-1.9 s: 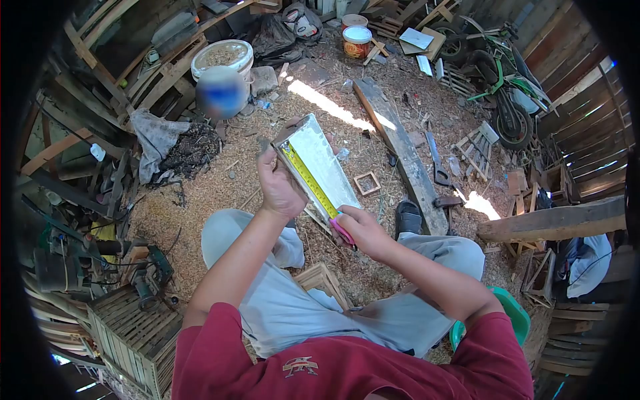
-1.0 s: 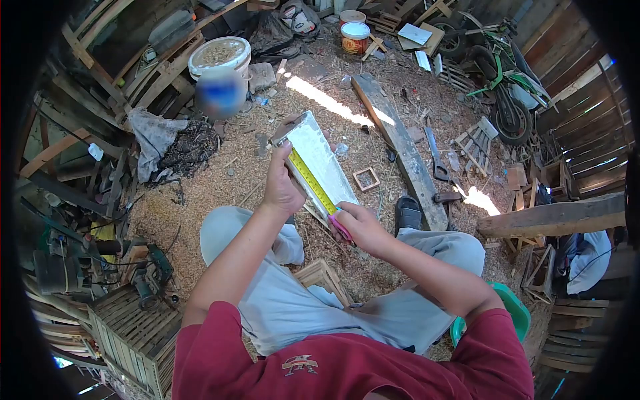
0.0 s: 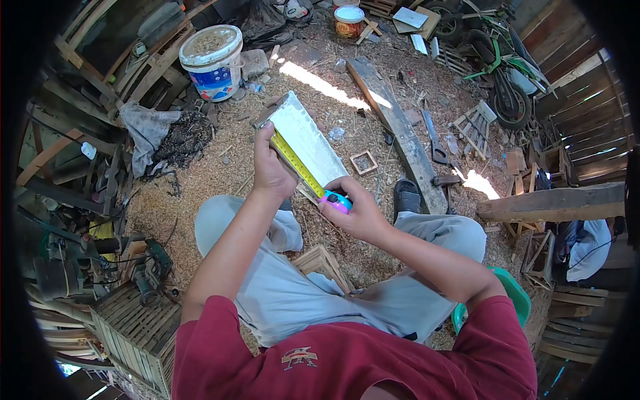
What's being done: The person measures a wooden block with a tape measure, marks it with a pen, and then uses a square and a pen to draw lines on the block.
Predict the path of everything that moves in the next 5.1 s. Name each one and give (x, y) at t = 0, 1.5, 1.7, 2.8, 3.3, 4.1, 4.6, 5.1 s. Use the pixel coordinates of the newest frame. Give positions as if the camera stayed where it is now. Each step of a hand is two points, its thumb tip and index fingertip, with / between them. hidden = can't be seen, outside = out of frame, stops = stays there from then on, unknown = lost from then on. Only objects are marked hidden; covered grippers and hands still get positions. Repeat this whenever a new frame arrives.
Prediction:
white wooden block: (304, 146) (315, 153) (317, 153) (313, 135) (320, 114) (303, 149) (257, 137) (252, 139)
pink and blue tape measure: (337, 203) (340, 193) (342, 193) (343, 187) (350, 176) (301, 215) (323, 166) (323, 166)
black pen: hidden hidden hidden (354, 184) (367, 175) (345, 229) (387, 214) (344, 172)
left hand: (270, 122)/(289, 101) (268, 120)/(297, 105) (269, 119)/(297, 103) (260, 103)/(276, 87) (268, 86)/(293, 73) (248, 111)/(288, 93) (199, 120)/(207, 93) (209, 115)/(219, 101)
right hand: (321, 209)/(331, 191) (380, 157)/(386, 142) (405, 148)/(402, 144) (344, 190)/(348, 190) (365, 178)/(367, 173) (311, 235)/(329, 216) (380, 195)/(378, 191) (337, 166)/(342, 165)

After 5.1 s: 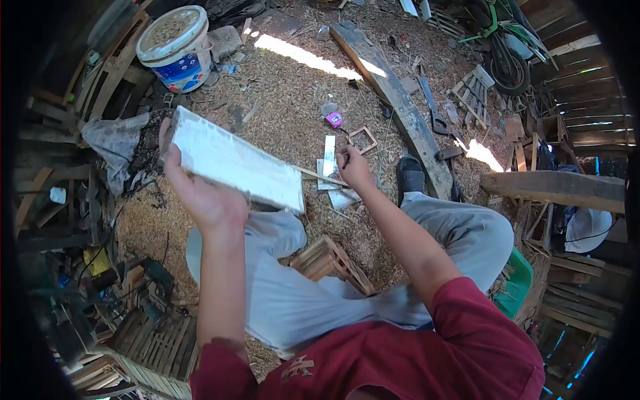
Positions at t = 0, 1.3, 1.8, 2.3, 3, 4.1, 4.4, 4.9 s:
white wooden block: (237, 163) (332, 111) (323, 153) (339, 192) (331, 144) (291, 98) (289, 99) (299, 101)
pink and blue tape measure: (334, 119) (424, 89) (434, 140) (420, 187) (402, 173) (393, 228) (387, 238) (396, 223)
black pen: (346, 160) (438, 88) (450, 124) (440, 156) (418, 133) (398, 184) (387, 201) (389, 194)
left hand: (171, 146)/(182, 116) (352, 72)/(342, 60) (357, 104)/(329, 74) (380, 155)/(348, 109) (381, 153)/(342, 88) (327, 93)/(269, 64) (251, 64)/(217, 55) (270, 68)/(233, 53)
right hand: (337, 155)/(342, 153) (408, 89)/(416, 87) (450, 121)/(420, 119) (427, 160)/(426, 149) (406, 134)/(378, 159) (394, 189)/(363, 200) (379, 212)/(353, 214) (380, 203)/(369, 198)

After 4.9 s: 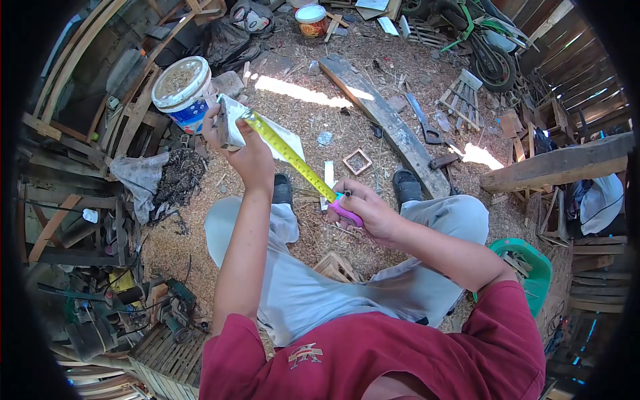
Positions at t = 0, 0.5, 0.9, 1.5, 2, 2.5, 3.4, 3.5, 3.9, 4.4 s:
white wooden block: (262, 133) (288, 151) (294, 150) (294, 149) (294, 148) (294, 148) (286, 145) (286, 145) (288, 144) (296, 145)
pink and blue tape measure: (344, 210) (363, 200) (357, 206) (353, 207) (349, 207) (347, 207) (345, 199) (347, 195) (350, 189) (353, 189)
black pen: (347, 193) (358, 179) (355, 189) (352, 189) (350, 190) (348, 191) (358, 177) (361, 173) (367, 173) (368, 173)
left hand: (237, 116)/(219, 107) (204, 128)/(254, 99) (210, 135)/(260, 99) (210, 138)/(264, 100) (263, 121)/(265, 99) (259, 125)/(266, 100) (239, 123)/(248, 99) (237, 123)/(256, 101) (236, 126)/(244, 104) (237, 126)/(266, 106)
right hand: (338, 200)/(333, 198) (356, 189)/(350, 190) (350, 196)/(346, 198) (346, 197)/(342, 197) (345, 198)/(341, 199) (343, 198)/(340, 198) (335, 212)/(346, 181) (337, 205)/(349, 176) (339, 197)/(353, 172) (338, 200)/(353, 168)

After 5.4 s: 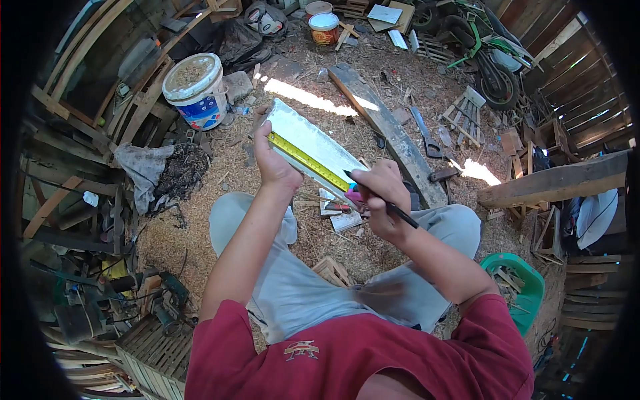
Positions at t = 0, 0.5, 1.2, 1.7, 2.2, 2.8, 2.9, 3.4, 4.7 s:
black pen: (382, 199) (359, 193) stops
left hand: (265, 122)/(294, 110) (268, 121)/(292, 106) (268, 123)/(294, 106) (268, 123)/(295, 107) (272, 123)/(286, 106) (274, 122)/(280, 106) (275, 122)/(280, 105) (271, 122)/(288, 105) (271, 124)/(296, 106)
right hand: (365, 201)/(356, 176) (346, 192)/(349, 186) (341, 191)/(345, 184) stops

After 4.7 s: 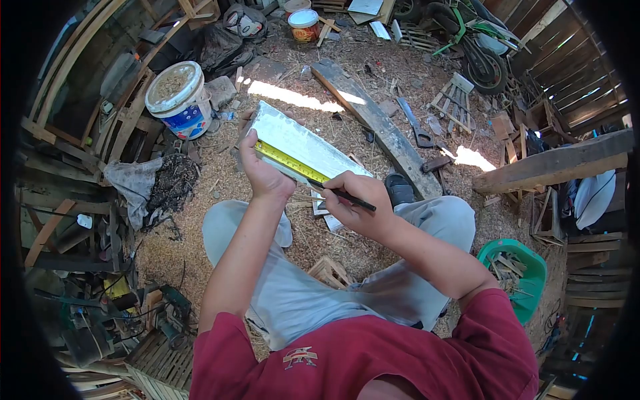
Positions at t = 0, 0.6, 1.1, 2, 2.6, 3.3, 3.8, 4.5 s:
left hand: (249, 132)/(274, 110) (248, 133)/(279, 111) (253, 131)/(261, 108) stops

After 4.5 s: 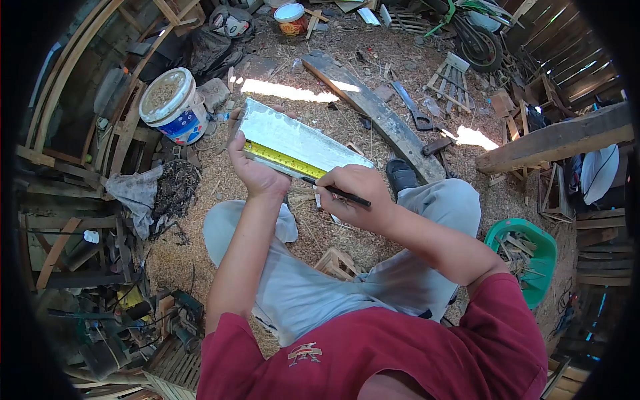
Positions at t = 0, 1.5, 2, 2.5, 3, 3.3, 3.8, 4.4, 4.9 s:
white wooden block: (299, 146) (281, 143) (277, 152) (276, 145) (326, 138) (341, 194) (320, 163) (321, 155) (285, 134)
pink and blue tape measure: hidden (325, 177) (369, 153) (360, 196) (415, 152) (405, 175) (376, 146) (334, 156) (357, 165)
black pen: (336, 191) (335, 172) (389, 147) (371, 169) (444, 129) (410, 141) (390, 128) (347, 153) (366, 160)
left hand: (240, 132)/(246, 106) (214, 137)/(239, 106) (182, 155)/(217, 115) (198, 152)/(217, 117) (208, 128)/(265, 103) (330, 180)/(334, 165) (307, 144)/(314, 140) (314, 144)/(321, 155) (259, 130)/(272, 129)
right hand: (322, 192)/(327, 189) (320, 189)/(323, 171) (356, 155)/(373, 131) (347, 154)/(344, 168) (410, 112)/(398, 116) (383, 141)/(381, 146) (375, 141)/(377, 120) (335, 170)/(336, 150) (356, 177)/(355, 154)

